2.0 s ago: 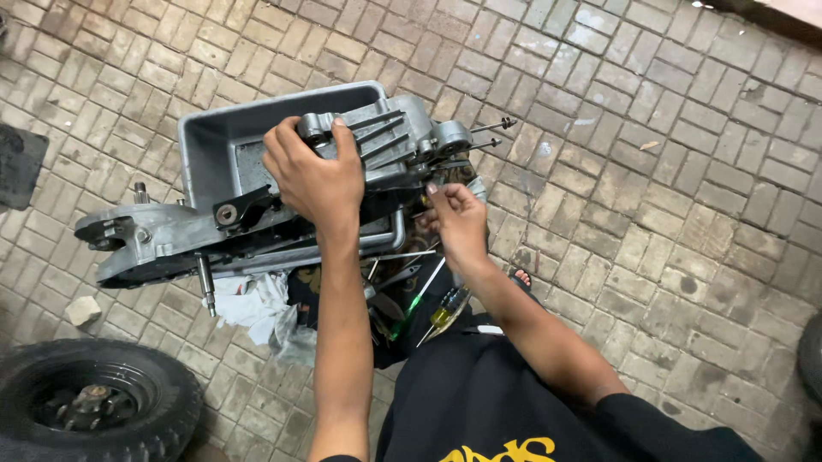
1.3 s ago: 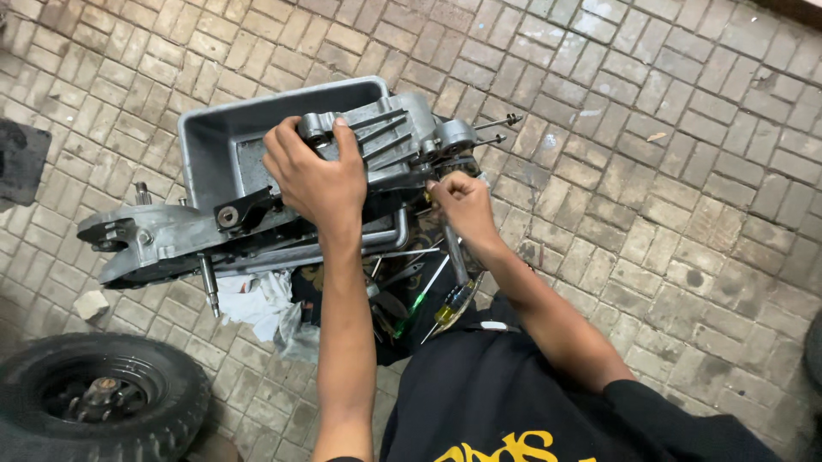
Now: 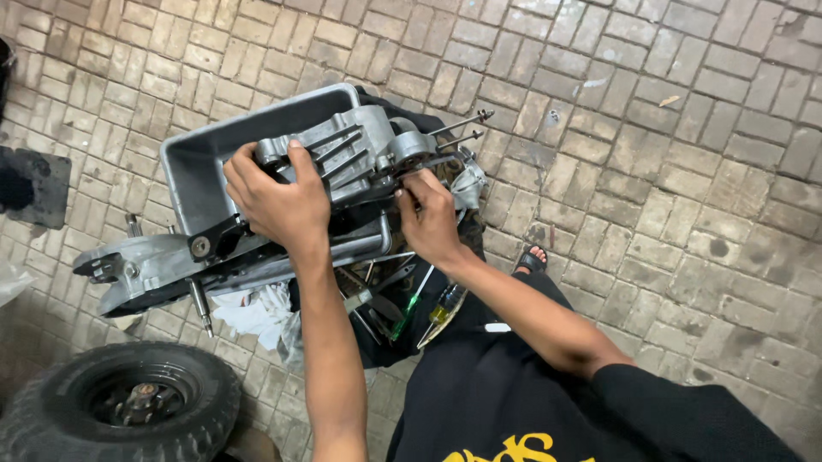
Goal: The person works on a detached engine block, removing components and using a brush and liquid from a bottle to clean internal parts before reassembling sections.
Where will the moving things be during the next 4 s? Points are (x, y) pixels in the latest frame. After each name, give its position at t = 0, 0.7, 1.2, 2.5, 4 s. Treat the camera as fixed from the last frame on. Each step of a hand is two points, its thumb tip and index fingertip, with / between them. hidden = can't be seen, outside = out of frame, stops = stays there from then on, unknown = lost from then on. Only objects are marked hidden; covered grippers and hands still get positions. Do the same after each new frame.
right hand: (400, 188)/(398, 193) (397, 205)/(390, 205) (399, 198)/(392, 202) (392, 187)/(392, 183) (399, 182)/(400, 180)

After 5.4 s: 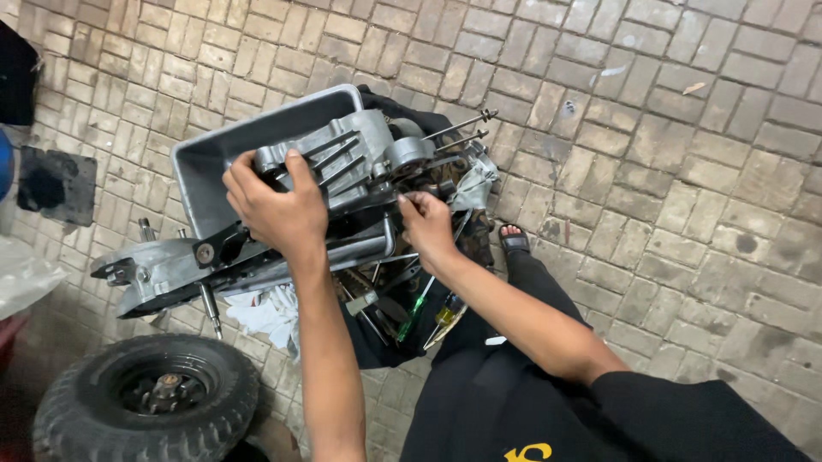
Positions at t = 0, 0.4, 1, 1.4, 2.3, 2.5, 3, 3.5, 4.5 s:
left hand: (293, 156)/(257, 158) (290, 150)/(261, 145) (287, 152)/(262, 147) (285, 151)/(262, 148) (288, 148)/(263, 146) (294, 149)/(265, 148) (288, 153)/(265, 157) (287, 200)/(242, 185) (381, 248)/(387, 259)
right hand: (404, 198)/(399, 199) (398, 194)/(396, 195) (397, 205)/(397, 202) (399, 198)/(399, 199) (403, 192)/(404, 197) (404, 187)/(402, 191) (400, 193)/(403, 193) (382, 282)/(382, 277) (406, 160)/(374, 133)

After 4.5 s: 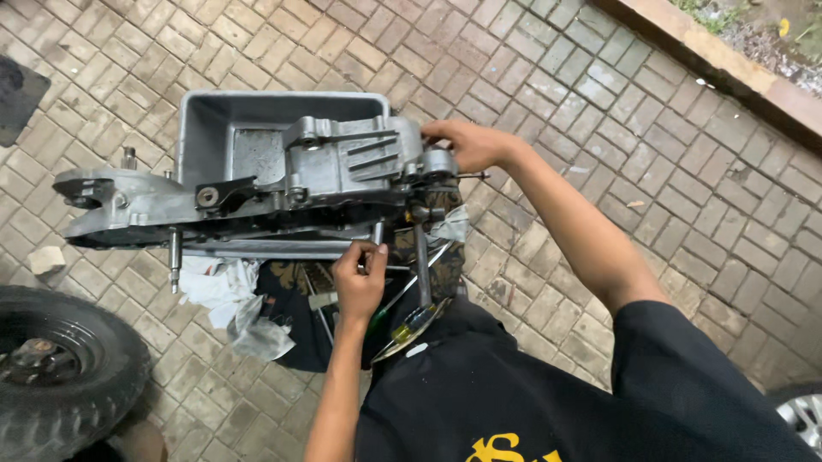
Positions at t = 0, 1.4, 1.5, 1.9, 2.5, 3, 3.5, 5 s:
clear plastic bottle with red nozzle: hidden (515, 204) (498, 239) (485, 288) (455, 298) (454, 306) (458, 299) (264, 329)
dirty grey-white rag: (261, 334) (261, 334) (261, 334) (261, 334) (261, 334) (253, 317) (255, 319) (239, 347)
left hand: (377, 245)/(379, 256) (546, 230)/(497, 188) (523, 259)/(484, 225) (437, 298)/(430, 281) (362, 320)/(362, 312) (266, 321)/(235, 325) (254, 327)/(250, 327) (180, 384)/(170, 384)
right hand: (424, 173)/(402, 142) (533, 262)/(514, 159) (513, 296)/(489, 202) (473, 318)/(465, 281) (436, 313)/(448, 303) (429, 322)/(440, 312) (434, 312)/(441, 300) (283, 359)/(265, 302)

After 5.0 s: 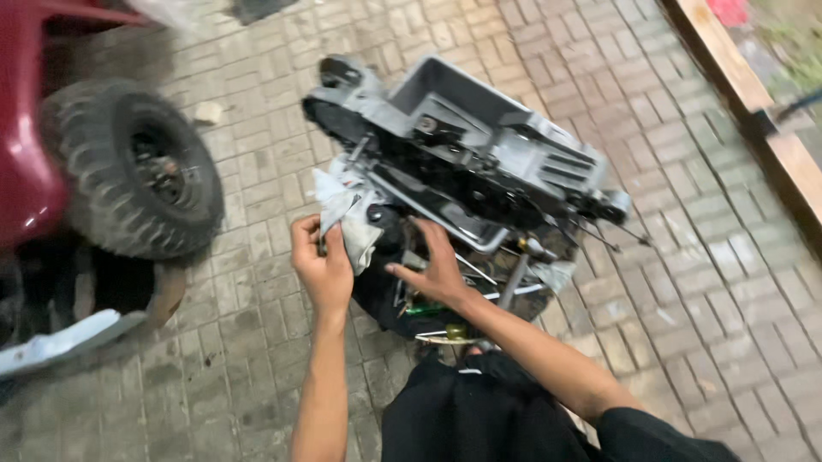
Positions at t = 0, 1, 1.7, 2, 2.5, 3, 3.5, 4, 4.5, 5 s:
clear plastic bottle with red nozzle: (389, 236) (383, 218) stops
dirty grey-white rag: (356, 237) (571, 234) (549, 243) (570, 233) (528, 239) (557, 241) (532, 230) (550, 230) (553, 232) (534, 235)
left hand: (332, 224)/(325, 219) (633, 141)/(622, 138) (623, 150)/(610, 149) (624, 147)/(611, 150) (627, 146)/(612, 146) stops
right hand: (389, 266)/(409, 216) (556, 245)/(607, 253) (572, 238)/(574, 230) (562, 225)/(567, 234) (524, 248)/(517, 242) (546, 239)/(556, 225) (518, 239)/(522, 230) (547, 224)/(557, 215) (555, 221)/(560, 216) (555, 230)/(543, 232)

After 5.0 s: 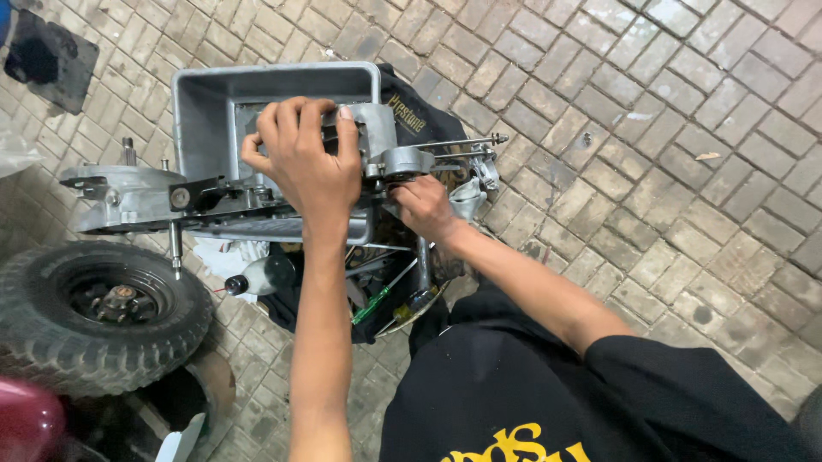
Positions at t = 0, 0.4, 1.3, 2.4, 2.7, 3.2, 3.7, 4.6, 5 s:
grey metal engine crankcase: (263, 186) (262, 186) (258, 192) (233, 195) (245, 190) (242, 192) (235, 194) (225, 205) (223, 202)
dirty grey-white rag: (394, 199) (401, 197) (392, 202) (246, 285) (222, 301) (129, 358) (195, 290) (182, 314) (16, 380)
left hand: (343, 110)/(333, 112) (340, 110)/(332, 112) (339, 114)/(333, 114) (174, 184)/(162, 172) (187, 171)/(198, 170) (185, 175)/(195, 179) (181, 178)/(200, 177) (178, 187)/(198, 179) (178, 185)/(198, 183)
right hand: (402, 188)/(393, 196) (408, 209)/(407, 212) (389, 199)/(389, 194) (387, 197)/(404, 180) (392, 208)/(387, 187) (334, 226)/(321, 214) (318, 229)/(337, 218) (309, 227)/(305, 214) (280, 283)/(282, 272)

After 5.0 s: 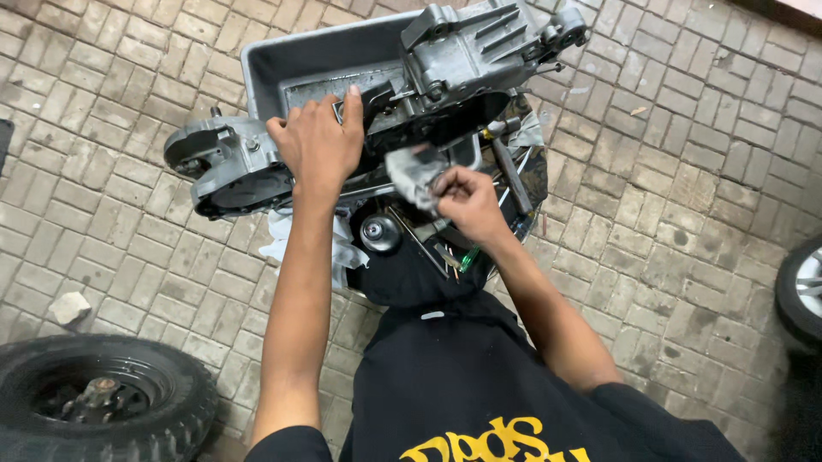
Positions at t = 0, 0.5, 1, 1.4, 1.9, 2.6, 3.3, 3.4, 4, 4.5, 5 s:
clear plastic bottle with red nozzle: (379, 232) (379, 232) (386, 214) (413, 199) (440, 198) (437, 204) (420, 225) (421, 223) (413, 215) (435, 196) (449, 219)
dirty grey-white rag: (416, 176) (396, 216) stops
right hand: (432, 205)/(435, 191) (385, 260)/(397, 226) (368, 239)/(395, 174) (409, 166)/(410, 178) (439, 168)/(437, 181) (438, 174)/(434, 185) (429, 198)/(391, 200) (430, 200)/(385, 198) (401, 186)/(396, 196) (420, 176)/(420, 175) (440, 190)/(433, 204)

